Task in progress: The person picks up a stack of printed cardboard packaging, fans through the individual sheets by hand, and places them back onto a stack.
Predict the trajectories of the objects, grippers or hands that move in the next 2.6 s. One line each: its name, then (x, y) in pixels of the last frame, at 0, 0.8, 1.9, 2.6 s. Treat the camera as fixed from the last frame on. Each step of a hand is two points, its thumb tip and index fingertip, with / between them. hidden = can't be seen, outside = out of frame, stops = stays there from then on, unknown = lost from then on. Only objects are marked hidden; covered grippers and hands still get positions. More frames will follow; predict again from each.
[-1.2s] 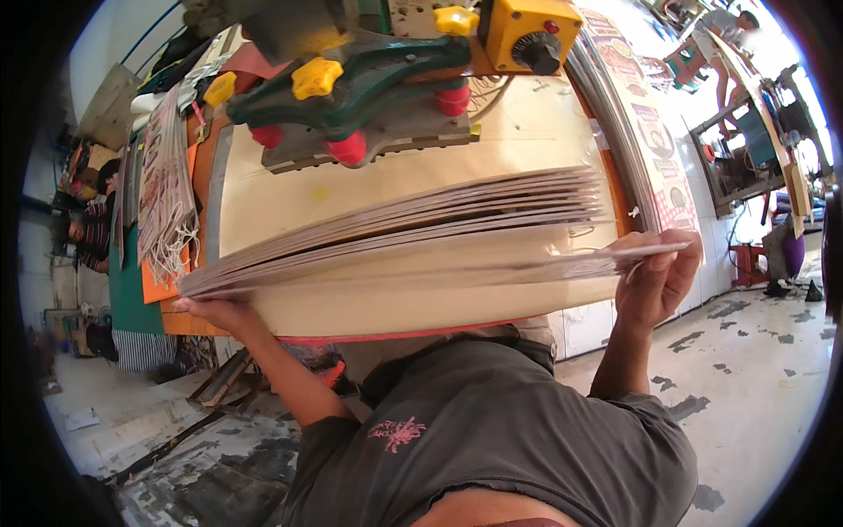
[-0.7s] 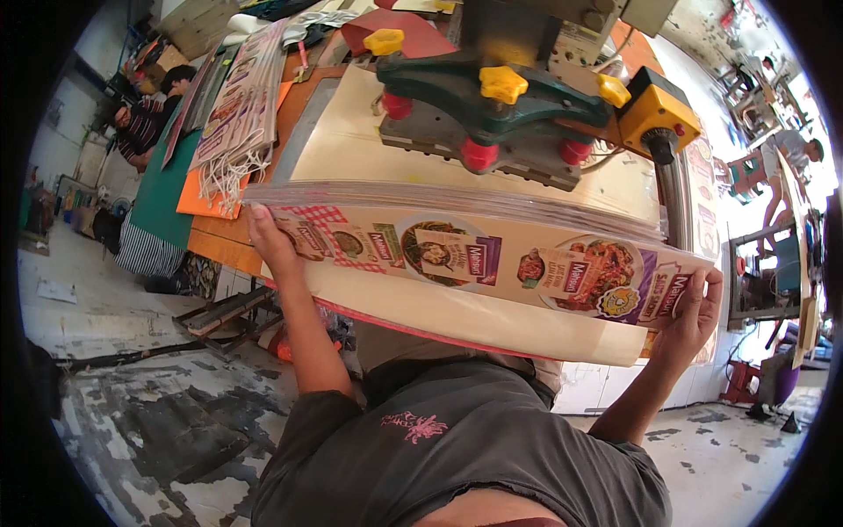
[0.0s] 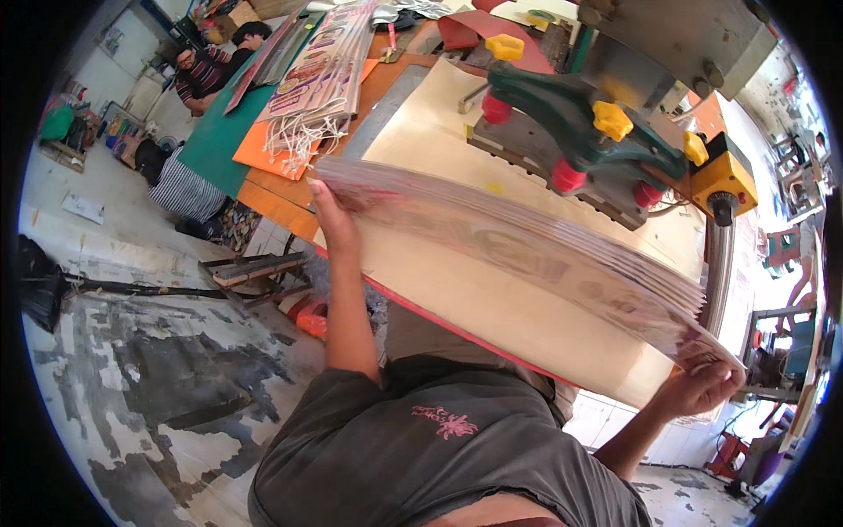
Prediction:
stack of long printed cardboard sheets: (520, 244) (558, 256) (542, 267) (531, 263)
left hand: (306, 185)/(322, 162) (289, 180)/(307, 161) (268, 191)/(317, 174) (274, 192)/(319, 174)
right hand: (728, 370)/(724, 358) (672, 348)/(708, 303) (628, 345)/(668, 295) (633, 347)/(670, 295)

